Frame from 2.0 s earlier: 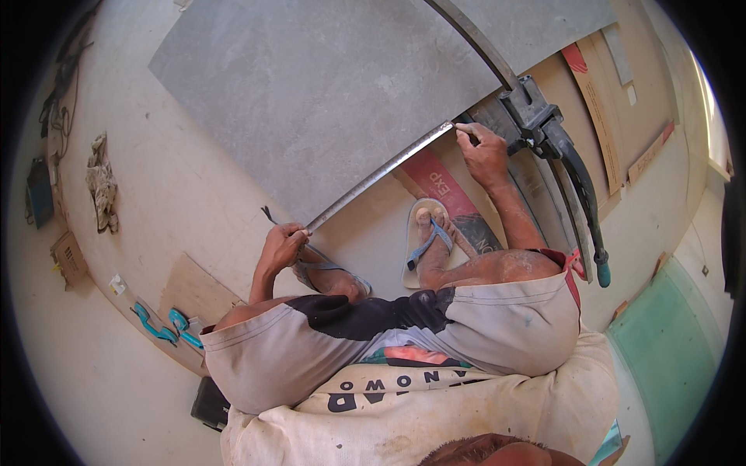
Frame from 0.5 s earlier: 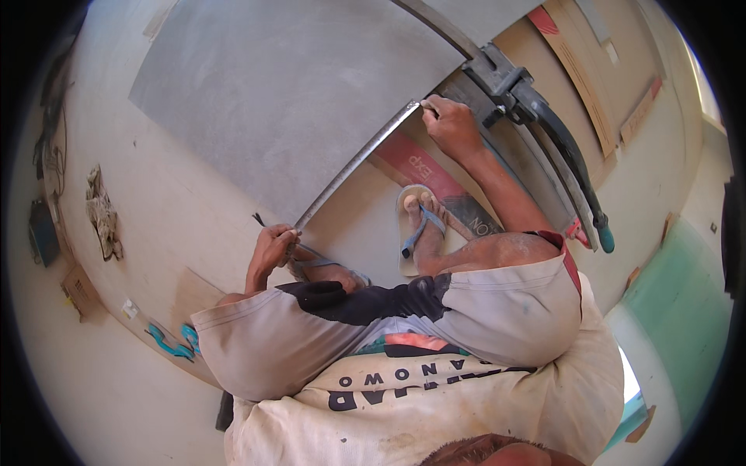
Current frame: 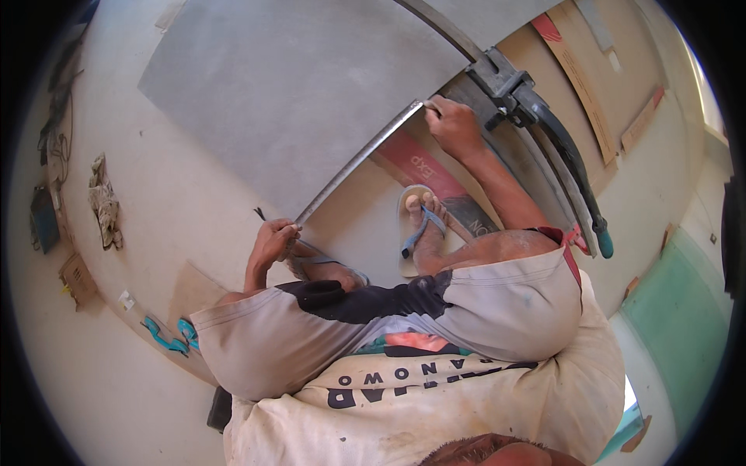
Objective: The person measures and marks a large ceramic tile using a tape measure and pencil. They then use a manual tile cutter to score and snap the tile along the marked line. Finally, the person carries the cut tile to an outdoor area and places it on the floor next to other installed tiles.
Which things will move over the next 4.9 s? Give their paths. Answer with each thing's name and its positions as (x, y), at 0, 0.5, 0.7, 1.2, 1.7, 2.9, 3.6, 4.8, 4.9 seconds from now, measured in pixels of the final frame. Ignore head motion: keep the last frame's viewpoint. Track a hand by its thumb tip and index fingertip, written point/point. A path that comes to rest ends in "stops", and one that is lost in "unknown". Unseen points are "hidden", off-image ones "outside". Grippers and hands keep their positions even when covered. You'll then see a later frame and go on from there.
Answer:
tape measure: (283, 239) (285, 240) (288, 239) (286, 237) (286, 239) (226, 224) (205, 197) (205, 204) (205, 204)
thin pencil: (432, 108) (433, 110) (438, 111) (434, 107) (428, 107) (388, 144) (403, 191) hidden hidden
large grey ceramic tile: (336, 72) (336, 72) (336, 72) (336, 72) (336, 72) (336, 72) (336, 72) outside outside
left hand: (295, 227)/(299, 235) (295, 230)/(299, 239) (297, 228)/(301, 236) (296, 225)/(301, 233) (295, 227)/(301, 234) (228, 202)/(231, 204) (221, 179)/(212, 178) (220, 134)/(225, 143) (213, 147)/(219, 157)
right hand: (428, 108)/(427, 106) (431, 112)/(432, 109) (434, 115)/(433, 110) (433, 112)/(433, 110) (429, 109)/(431, 105) (397, 143)/(400, 139) (424, 194)/(431, 187) (540, 23)/(541, 27) (515, 23)/(515, 28)

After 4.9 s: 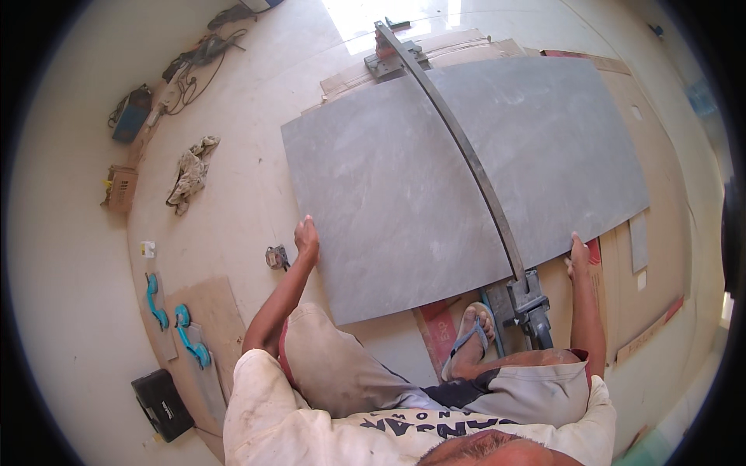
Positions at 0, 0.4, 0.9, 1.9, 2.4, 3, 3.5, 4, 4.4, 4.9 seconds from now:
large grey ceramic tile: (469, 175) (469, 176) (477, 167) (473, 167) (474, 167) (467, 167) (471, 186) stops
left hand: (308, 215)/(306, 222) (309, 221)/(311, 230) (330, 210)/(330, 218) (334, 207)/(336, 224) (335, 202)/(338, 219) stops
right hand: (577, 233)/(576, 236) (584, 226)/(580, 226) (597, 213)/(592, 216) (597, 210)/(593, 216) (598, 208)/(593, 214) (596, 204)/(592, 212) (598, 198)/(595, 207) (595, 196)/(591, 207) (597, 192)/(594, 204) (597, 189)/(595, 202)

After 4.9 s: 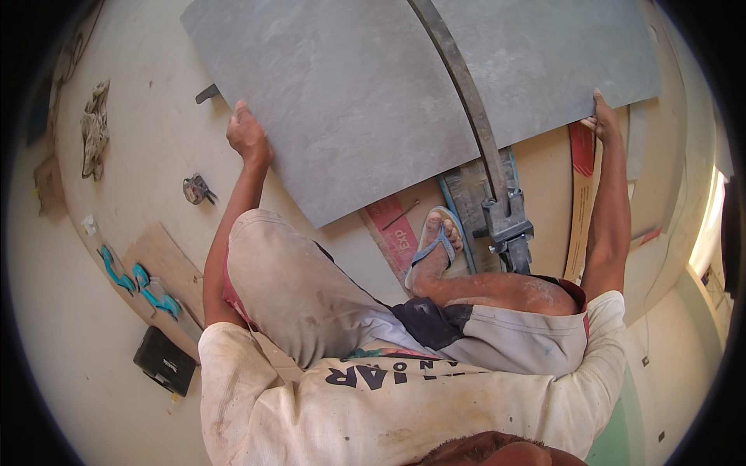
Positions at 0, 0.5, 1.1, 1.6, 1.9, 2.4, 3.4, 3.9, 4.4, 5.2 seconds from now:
large grey ceramic tile: (427, 61) (428, 46) (432, 52) (436, 44) (433, 42) (437, 38) stops
tile cutter sliding lever with teal grip: (519, 257) (519, 257) (519, 257) (519, 257) (519, 257) (517, 248) (526, 254) (524, 238) (520, 224) (517, 229)
left hand: (239, 103)/(251, 120) (241, 103)/(250, 117) (243, 103)/(254, 121) (244, 98)/(250, 114) (241, 100)/(247, 114) (244, 95)/(242, 109) (460, 192)/(450, 164) (467, 182)/(459, 168) (464, 178)/(458, 169) (469, 190)/(461, 182)
right hand: (593, 87)/(586, 98) (596, 87)/(593, 106) (597, 88)/(589, 105) (600, 103)/(599, 121) (576, 190)/(572, 190) (522, 328)/(525, 323) (521, 333)/(534, 311) (519, 330)/(528, 308) (511, 323)/(517, 300) (513, 319)/(518, 307)

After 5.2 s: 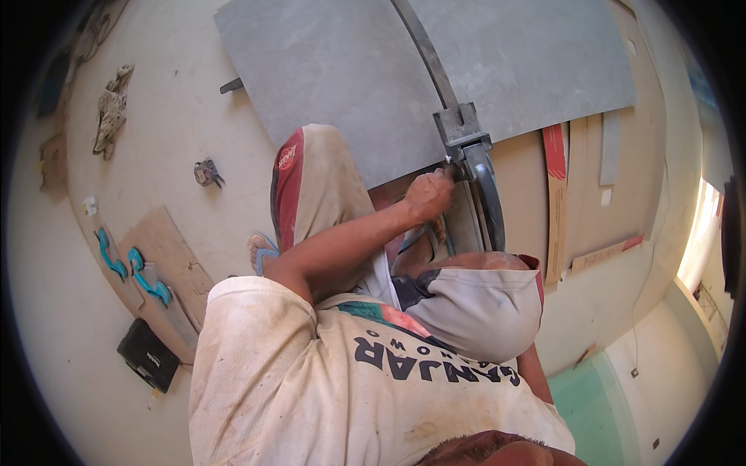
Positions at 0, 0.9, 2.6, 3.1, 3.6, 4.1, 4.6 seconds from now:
tile cutter sliding lever with teal grip: (491, 210) outside outside outside outside outside outside
left hand: (451, 187)/(444, 180) outside outside outside outside (340, 28)/(329, 2) (316, 75)/(304, 53)
right hand: (495, 309)/(500, 299) outside/(420, 20) outside outside outside outside (450, 4)/(447, 24)

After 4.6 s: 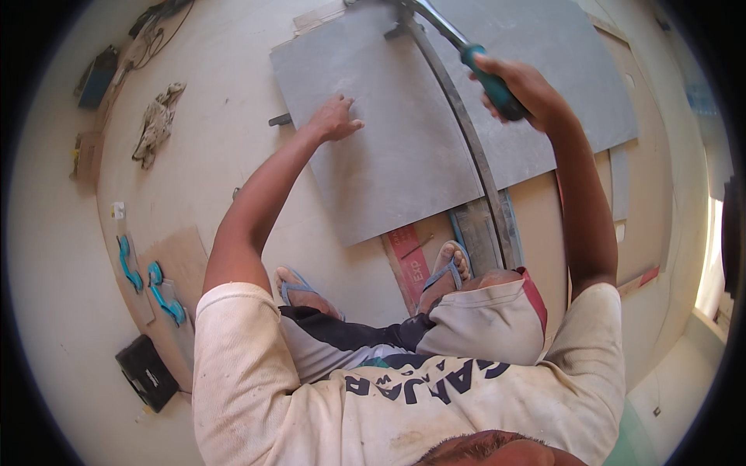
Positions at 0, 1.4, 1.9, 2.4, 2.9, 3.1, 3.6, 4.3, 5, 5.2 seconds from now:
large grey ceramic tile: (457, 107) (454, 95) (464, 96) (531, 68) stops
grey cut tile piece: hidden hidden hidden (363, 122) (360, 131) (364, 132) (352, 131) (313, 143) (197, 216) (191, 231)
tile cutter sliding lever with teal grip: (443, 26) (524, 289) (498, 320) stops
left hand: (360, 123)/(349, 101) (311, 118)/(308, 129) (321, 113)/(324, 126) (315, 120)/(320, 130) (305, 129)/(314, 140) (307, 134)/(314, 145) (299, 143)/(306, 154) (269, 135)/(280, 150) (179, 234)/(192, 239) (177, 254)/(188, 258)
right hand: (479, 59)/(477, 78) (534, 376)/(537, 372) (553, 307)/(563, 296) (444, 170)/(454, 151) (451, 163)/(471, 146) (453, 164)/(472, 150) (444, 155)/(457, 149) (426, 155)/(429, 161) (270, 178)/(274, 180) (251, 199)/(253, 200)

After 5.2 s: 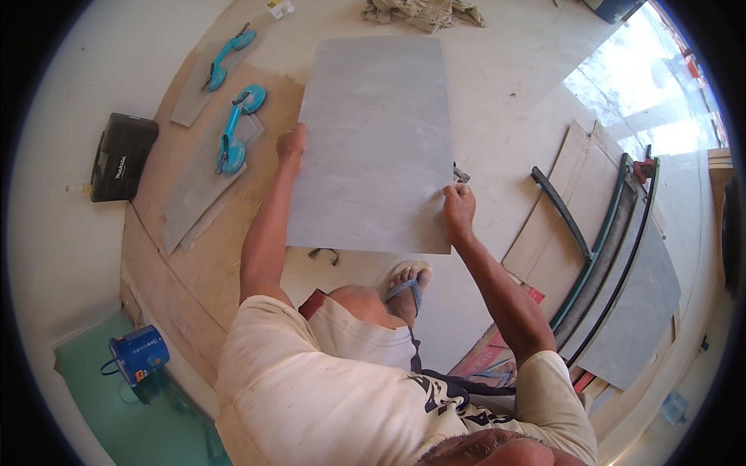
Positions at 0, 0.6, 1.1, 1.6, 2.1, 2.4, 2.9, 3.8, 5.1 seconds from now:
large grey ceramic tile: (635, 303) (635, 303) (635, 303) (635, 303) (635, 303) (635, 303) (635, 303) (628, 322) (614, 309)
grey cut tile piece: (373, 142) (354, 143) (353, 141) (351, 141) (363, 147) (423, 160) stops
left hand: (303, 125)/(302, 139) (290, 142)/(290, 156) (299, 141)/(287, 155) (293, 142)/(284, 151) (337, 119)/(322, 121) (472, 120)/(457, 117) (588, 282)/(578, 273) (596, 275)/(595, 274) (576, 265)/(572, 262)
right hand: (448, 188)/(445, 190) (417, 189)/(420, 189) (412, 192)/(419, 197) (404, 195)/(411, 197) (456, 216)/(461, 204) (569, 272)/(569, 265) (583, 365)/(579, 365) (579, 359)/(576, 353) (560, 356)/(553, 355)

